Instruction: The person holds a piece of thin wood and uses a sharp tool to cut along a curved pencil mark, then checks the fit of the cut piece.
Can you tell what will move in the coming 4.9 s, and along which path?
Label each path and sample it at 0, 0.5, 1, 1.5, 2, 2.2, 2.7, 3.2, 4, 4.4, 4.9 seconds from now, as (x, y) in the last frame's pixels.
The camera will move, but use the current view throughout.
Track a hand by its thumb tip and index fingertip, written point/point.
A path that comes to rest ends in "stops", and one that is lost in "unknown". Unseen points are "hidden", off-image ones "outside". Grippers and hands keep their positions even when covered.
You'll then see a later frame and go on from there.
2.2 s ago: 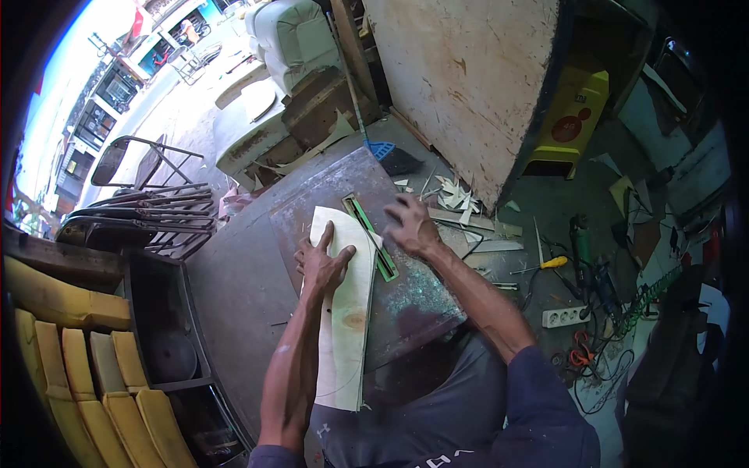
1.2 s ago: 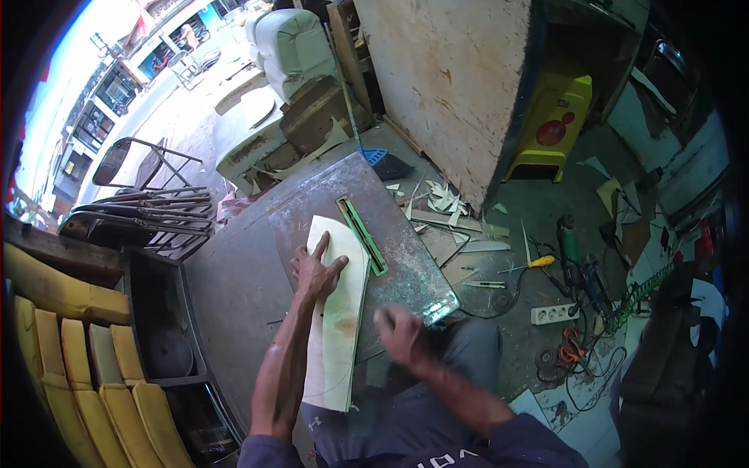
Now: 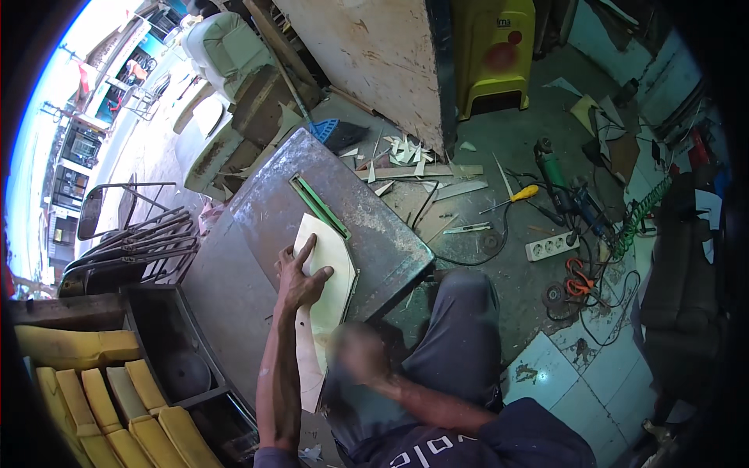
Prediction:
right hand: (336, 344)/(339, 333) (348, 335)/(333, 325) (347, 332)/(333, 323) (345, 332)/(329, 321) (344, 328)/(331, 318) (343, 327)/(329, 317) (343, 325)/(330, 316) (341, 322)/(328, 314) (343, 321)/(331, 314) (349, 325)/(335, 317) (350, 325)/(336, 317)

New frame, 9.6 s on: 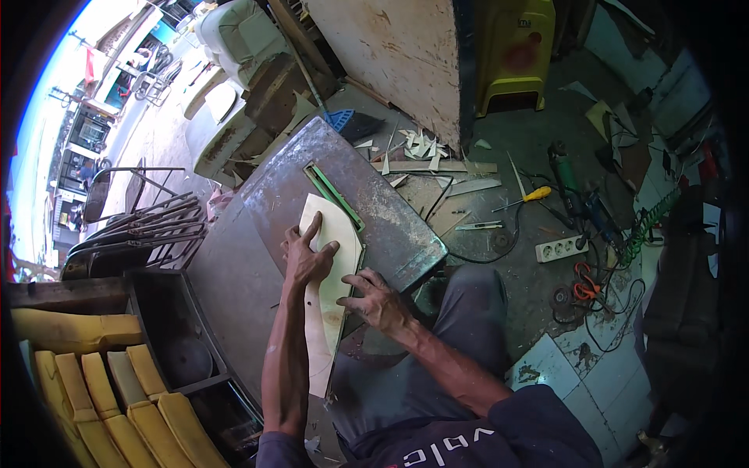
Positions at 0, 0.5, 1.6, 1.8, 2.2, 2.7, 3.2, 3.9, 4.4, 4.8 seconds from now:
pale curved plywood piece: (328, 296) (329, 292) (356, 302) (354, 299) (351, 297) (349, 295) (348, 292) (350, 295) (358, 303) (356, 299)
left hand: (335, 247)/(319, 217) (333, 240)/(314, 212) (342, 242)/(314, 224) (342, 240)/(314, 222) (339, 238)/(313, 220) (338, 235)/(311, 217) (334, 231)/(308, 214) (332, 234)/(304, 218) (345, 240)/(313, 224) (342, 237)/(312, 221)
right hand: (357, 308)/(344, 302) (355, 298)/(345, 290) (381, 358)/(397, 322) (379, 357)/(395, 322) (374, 355)/(391, 320) (371, 350)/(388, 315) (373, 344)/(388, 310) (378, 342)/(391, 307) (392, 350)/(404, 316) (388, 346)/(401, 312)

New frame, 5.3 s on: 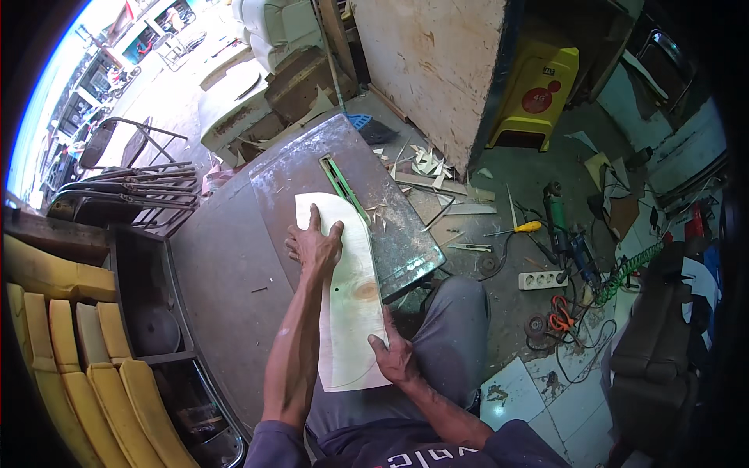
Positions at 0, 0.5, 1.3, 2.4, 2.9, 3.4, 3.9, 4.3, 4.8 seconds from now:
pale curved plywood piece: (346, 290) (343, 285) (349, 291) (352, 286) (350, 281) (351, 276) (346, 273) (345, 272) (350, 292)
right hand: (371, 338)/(388, 307) (370, 331)/(385, 301) (382, 332)/(394, 303) (383, 326)/(395, 296) (382, 320)/(393, 288) (381, 314)/(392, 282) (381, 309)/(392, 276) (381, 305)/(391, 275) (384, 330)/(396, 298)

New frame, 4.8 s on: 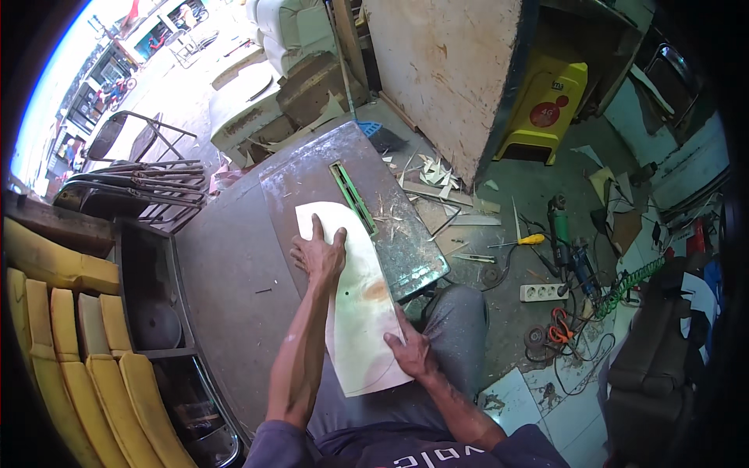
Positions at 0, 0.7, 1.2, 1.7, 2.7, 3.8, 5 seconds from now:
pale curved plywood piece: (355, 297) (344, 313) (340, 302) stops
left hand: (345, 233)/(314, 216) (350, 254)/(327, 228) (351, 245)/(330, 218) (350, 242)/(331, 215) (348, 235)/(327, 210) (351, 243)/(330, 216) (349, 235)/(326, 210)
right hand: (387, 336)/(399, 305) (357, 369)/(380, 339) (348, 363)/(370, 334) (347, 359)/(369, 332) (351, 351)/(372, 323) (352, 358)/(373, 331) (352, 351)/(371, 324)

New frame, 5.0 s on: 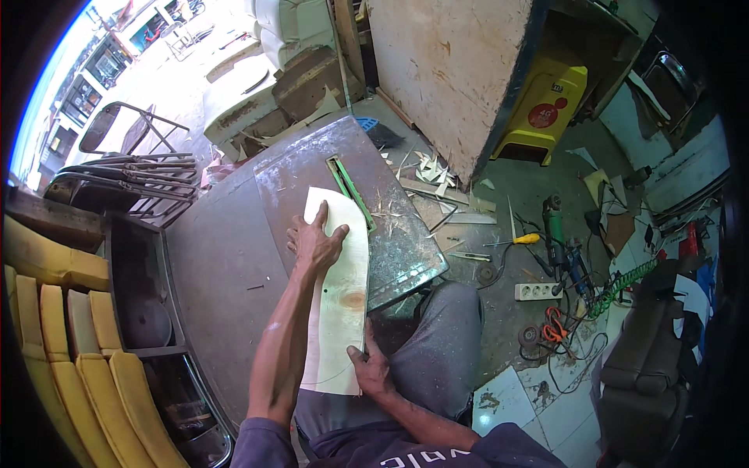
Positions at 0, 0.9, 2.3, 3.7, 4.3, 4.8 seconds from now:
pale curved plywood piece: (338, 292) (338, 301) (334, 296) (344, 291) (343, 281) (340, 272)
left hand: (346, 231)/(324, 205) (348, 242)/(326, 214) (341, 232)/(316, 205) (334, 221)/(304, 204) (329, 212)/(298, 197) (326, 206)/(296, 191)
right hand: (349, 349)/(368, 321) (347, 360)/(367, 332) (353, 348)/(369, 321) (391, 349)/(399, 325) (398, 331)/(400, 311) (395, 322)/(396, 304)

